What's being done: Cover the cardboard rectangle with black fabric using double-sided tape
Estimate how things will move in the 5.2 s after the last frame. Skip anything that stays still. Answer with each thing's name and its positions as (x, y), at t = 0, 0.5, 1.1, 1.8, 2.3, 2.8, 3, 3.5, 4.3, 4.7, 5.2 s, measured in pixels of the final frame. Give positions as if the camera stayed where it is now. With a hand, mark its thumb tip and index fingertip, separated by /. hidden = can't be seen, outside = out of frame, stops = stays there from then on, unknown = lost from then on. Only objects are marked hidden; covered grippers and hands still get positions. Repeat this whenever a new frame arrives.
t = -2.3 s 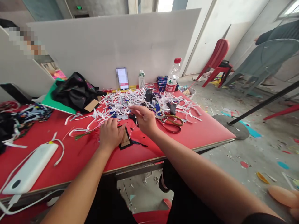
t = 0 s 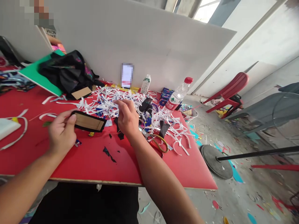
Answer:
white double-sided tape roll: hidden (108, 114) (105, 111) (115, 118) (107, 131) (108, 122) (111, 123) (112, 125) (114, 127) (113, 127) (109, 129)
cardboard rectangle backed with black fabric: (89, 122) (90, 128) (92, 122) (100, 114) (99, 118) (90, 104) (92, 105) (104, 110) (103, 121) (102, 121) (100, 119)
left hand: (77, 115)/(74, 111) (80, 123)/(80, 111) (73, 120)/(80, 117) (97, 115)/(97, 111) (99, 118)/(101, 118) (104, 112)/(104, 107) (106, 115)/(106, 109) (100, 109)/(98, 105) (103, 115)/(106, 115) (101, 112)/(101, 116) (98, 112)/(103, 117)
right hand: (121, 108)/(112, 100) (95, 122)/(98, 113) (99, 118)/(110, 110) (112, 110)/(110, 111) (97, 120)/(101, 123) (107, 108)/(108, 108) (105, 111)/(109, 106) (114, 108)/(115, 110) (106, 114)/(108, 118) (107, 113)/(109, 117) (100, 114)/(106, 119)

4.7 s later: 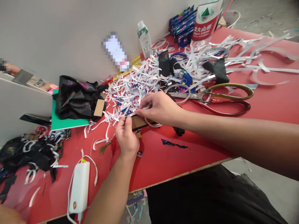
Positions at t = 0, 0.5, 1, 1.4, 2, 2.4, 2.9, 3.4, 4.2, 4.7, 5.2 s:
white double-sided tape roll: (153, 119) (150, 124) (150, 123) (150, 123) (155, 121) (152, 116) (152, 116) (155, 112) (154, 116) (150, 119) (150, 120)
left hand: (130, 114)/(133, 117) (128, 116)/(136, 116) (129, 116)/(138, 115) (128, 115)/(136, 115) (126, 115)/(134, 118) (123, 115)/(131, 121) (121, 116)/(128, 119) (117, 116)/(124, 118) (116, 115)/(122, 118) unknown
right hand: (136, 110)/(140, 112) (130, 117)/(140, 117) (130, 113)/(141, 114) (131, 113)/(141, 114) (136, 111)/(137, 112) (138, 109)/(138, 108) (138, 106)/(137, 107) (139, 104)/(139, 104) (138, 106)/(142, 110) (140, 107)/(141, 110) (142, 106)/(143, 110)

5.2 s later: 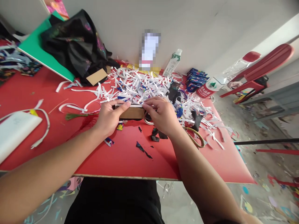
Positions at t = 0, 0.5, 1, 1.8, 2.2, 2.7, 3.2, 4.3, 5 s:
white double-sided tape roll: (149, 118) hidden hidden hidden (156, 114) (152, 116) stops
cardboard rectangle backed with black fabric: (131, 113) (130, 127) (132, 135) (131, 141) (129, 143) (130, 141) (128, 131) (137, 108) (138, 109)
left hand: (131, 101)/(128, 105) (140, 117)/(136, 117) (140, 122)/(140, 123) (143, 134)/(141, 134) (142, 133)/(140, 137) (140, 131)/(137, 136) (138, 115)/(135, 120) (137, 111)/(134, 116) (136, 116)/(137, 119)
right hand: (144, 104)/(141, 108) (141, 111)/(133, 105) (143, 115)/(141, 119) (146, 123)/(152, 130) (143, 127)/(150, 136) (188, 104)/(181, 100) (156, 116)/(150, 107) (138, 115)/(132, 115) (138, 116)/(134, 120)

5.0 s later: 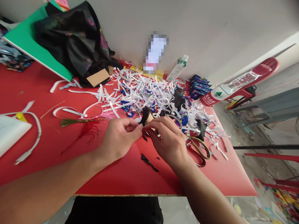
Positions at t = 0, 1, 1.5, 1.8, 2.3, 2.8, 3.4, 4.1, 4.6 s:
cardboard rectangle backed with black fabric: (148, 118) (149, 117) (150, 114) (151, 115) (116, 92) (146, 107) (147, 111) stops
left hand: (146, 126)/(147, 130) (146, 124)/(143, 130) (145, 117)/(140, 125) (150, 118)/(140, 124) (101, 88)/(102, 91) (130, 104)/(126, 105) (136, 114)/(136, 106) (137, 110)/(133, 109) (140, 117)/(132, 114)
right hand: (148, 126)/(143, 131) (148, 126)/(145, 130) (145, 127)/(142, 120) (148, 127)/(141, 126) (161, 119)/(162, 124) (157, 119)/(149, 112) (156, 119)/(159, 111) (155, 123)/(153, 119) (151, 118)/(151, 121)

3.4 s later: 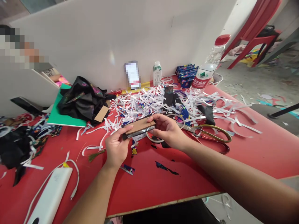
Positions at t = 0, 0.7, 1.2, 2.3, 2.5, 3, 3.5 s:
cardboard rectangle backed with black fabric: (140, 127) (139, 126) (140, 126) (136, 121) (138, 124) stops
left hand: (134, 133)/(131, 126) (132, 130)/(130, 130) (138, 133)/(132, 133) (137, 129)/(129, 133) (138, 131)/(130, 134) (137, 129)/(131, 133) (133, 128)/(129, 128)
right hand: (147, 131)/(148, 123) (146, 135)/(148, 130) (143, 132)/(149, 133) (143, 134)/(142, 122) (144, 132)/(145, 127) (147, 125)/(144, 123) (146, 126)/(144, 123)

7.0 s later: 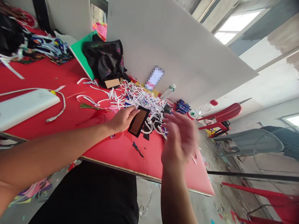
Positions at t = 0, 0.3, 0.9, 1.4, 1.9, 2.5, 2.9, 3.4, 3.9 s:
white double-sided tape roll: (147, 128) (147, 128) (147, 128) (147, 128) (143, 125) (151, 111) (149, 114) (149, 113) (145, 119)
cardboard rectangle backed with black fabric: (138, 121) (138, 123) (146, 120) (144, 125) (135, 105) (132, 108) (135, 113) stops
left hand: (142, 110)/(133, 117) (142, 113)/(133, 120) (144, 118)/(134, 124) (145, 123)/(138, 128) (135, 104)/(133, 104) (137, 101)/(133, 110) (144, 117)/(141, 115) (141, 115)/(138, 114) (142, 118)/(137, 118)
right hand: (149, 121)/(152, 112) (138, 116)/(147, 123) (150, 112)/(148, 116) (155, 110)/(145, 114) (141, 130)/(138, 121) (157, 112)/(159, 105) (158, 110)/(157, 104) (147, 114)/(155, 101) (152, 115)/(144, 109)

